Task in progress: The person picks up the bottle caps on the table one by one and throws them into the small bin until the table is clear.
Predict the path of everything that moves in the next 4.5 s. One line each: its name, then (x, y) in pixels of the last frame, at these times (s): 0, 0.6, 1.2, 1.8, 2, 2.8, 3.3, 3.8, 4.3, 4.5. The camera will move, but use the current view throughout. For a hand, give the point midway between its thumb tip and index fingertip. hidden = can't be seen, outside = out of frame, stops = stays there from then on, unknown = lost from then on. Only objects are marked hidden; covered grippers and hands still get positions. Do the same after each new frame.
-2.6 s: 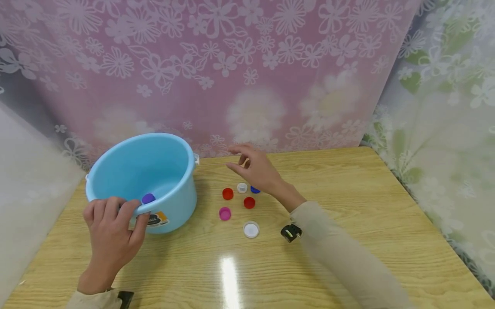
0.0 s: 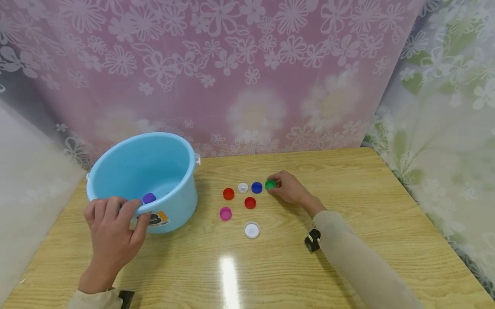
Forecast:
green bottle cap: (271, 185) (269, 176) (260, 166) (239, 161) (231, 160) (177, 174) (170, 179) stops
right hand: (273, 185) (272, 176) (262, 166) (242, 162) (233, 161) (180, 176) (173, 181) stops

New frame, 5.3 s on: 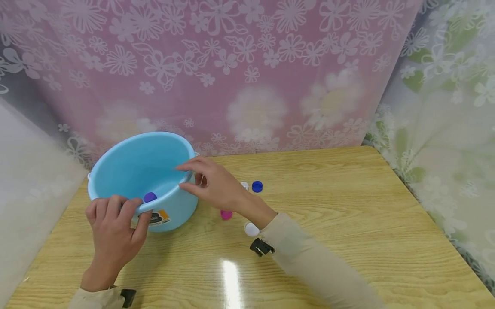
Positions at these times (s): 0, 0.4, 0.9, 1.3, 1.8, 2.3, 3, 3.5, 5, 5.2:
large white bottle cap: (251, 229) (251, 229) (251, 229) (251, 229) (251, 229) (251, 226) (251, 226) (250, 224) (233, 172) (226, 170)
right hand: (185, 178) (214, 171) (244, 182) (255, 199) (257, 220) (256, 227) (256, 229) (256, 226) (240, 175) (233, 172)

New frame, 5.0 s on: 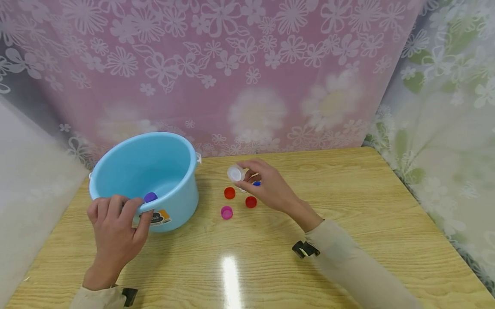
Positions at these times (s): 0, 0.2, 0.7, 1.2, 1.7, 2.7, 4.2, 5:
large white bottle cap: (235, 173) (229, 172) (201, 168) (181, 173) (174, 173) (173, 174) hidden hidden
right hand: (241, 176) (235, 174) (207, 169) (189, 173) (182, 174) (181, 174) (247, 165) (261, 183)

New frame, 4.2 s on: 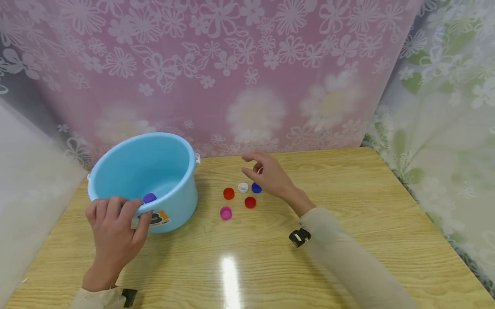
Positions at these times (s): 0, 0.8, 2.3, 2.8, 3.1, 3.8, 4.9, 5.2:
blue bottle cap: (257, 188) (257, 187) (257, 179) (256, 170) (250, 163) (218, 158) (179, 174) (175, 174)
right hand: (246, 166) (260, 184) (261, 179) (259, 169) (254, 163) (221, 158) (182, 175) (180, 174)

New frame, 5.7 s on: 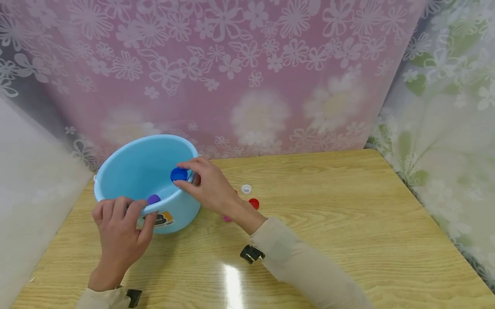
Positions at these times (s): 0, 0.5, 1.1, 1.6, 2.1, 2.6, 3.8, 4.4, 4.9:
right hand: (183, 175) (183, 175) (185, 175) (192, 172) (226, 167) (250, 179) (257, 206) (258, 207) (257, 199)

